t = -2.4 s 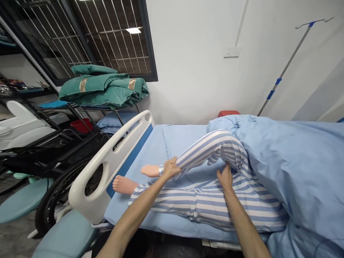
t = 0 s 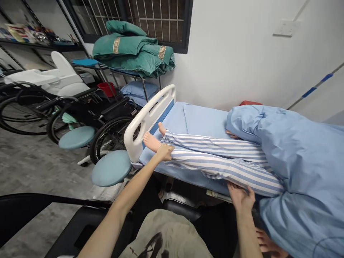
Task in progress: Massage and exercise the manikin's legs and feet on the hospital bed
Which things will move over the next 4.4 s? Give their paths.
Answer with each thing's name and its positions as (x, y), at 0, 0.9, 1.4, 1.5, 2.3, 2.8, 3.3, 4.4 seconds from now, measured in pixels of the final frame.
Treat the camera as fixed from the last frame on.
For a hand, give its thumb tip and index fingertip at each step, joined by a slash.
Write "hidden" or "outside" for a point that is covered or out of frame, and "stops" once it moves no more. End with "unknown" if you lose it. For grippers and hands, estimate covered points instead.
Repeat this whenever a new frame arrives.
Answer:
manikin leg in striped pajamas: (223, 168) (236, 169) (220, 172) (221, 172) (253, 167) (262, 164) (262, 160) (212, 163)
left hand: (171, 157)/(173, 151) (181, 165)/(182, 158) (167, 160)/(172, 155) (166, 161)/(171, 155) (196, 175)/(196, 166) (202, 175)/(201, 164) (200, 164)/(201, 153) (168, 147)/(172, 145)
right hand: (246, 185)/(239, 179) (269, 181)/(258, 175) (241, 182)/(236, 181) (243, 184)/(238, 182) (284, 184)/(266, 173) (289, 180)/(272, 168) (290, 178)/(273, 171) (236, 179)/(232, 174)

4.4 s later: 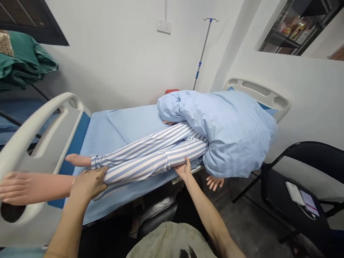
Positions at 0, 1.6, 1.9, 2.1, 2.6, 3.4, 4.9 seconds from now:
manikin leg in striped pajamas: (160, 161) (180, 147) (166, 157) (161, 165) stops
right hand: (184, 158)/(180, 157) (196, 150)/(191, 151) (184, 159)/(181, 159) (179, 163)/(177, 164) (175, 170)/(176, 170) (164, 160)/(162, 157) (159, 163)/(159, 157)

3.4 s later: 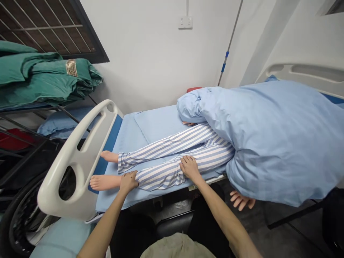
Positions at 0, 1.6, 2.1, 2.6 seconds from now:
left hand: (135, 182)/(138, 174) (146, 176)/(141, 165) (141, 177)/(136, 172) (143, 167)/(139, 162)
right hand: (180, 165)/(178, 161) (174, 168)/(174, 161) outside outside/(84, 255)

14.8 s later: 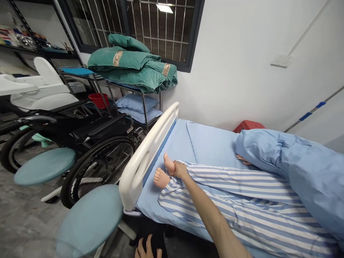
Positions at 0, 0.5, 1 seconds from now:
right hand: (170, 175)/(174, 166) (187, 173)/(187, 160) (189, 179)/(189, 165)

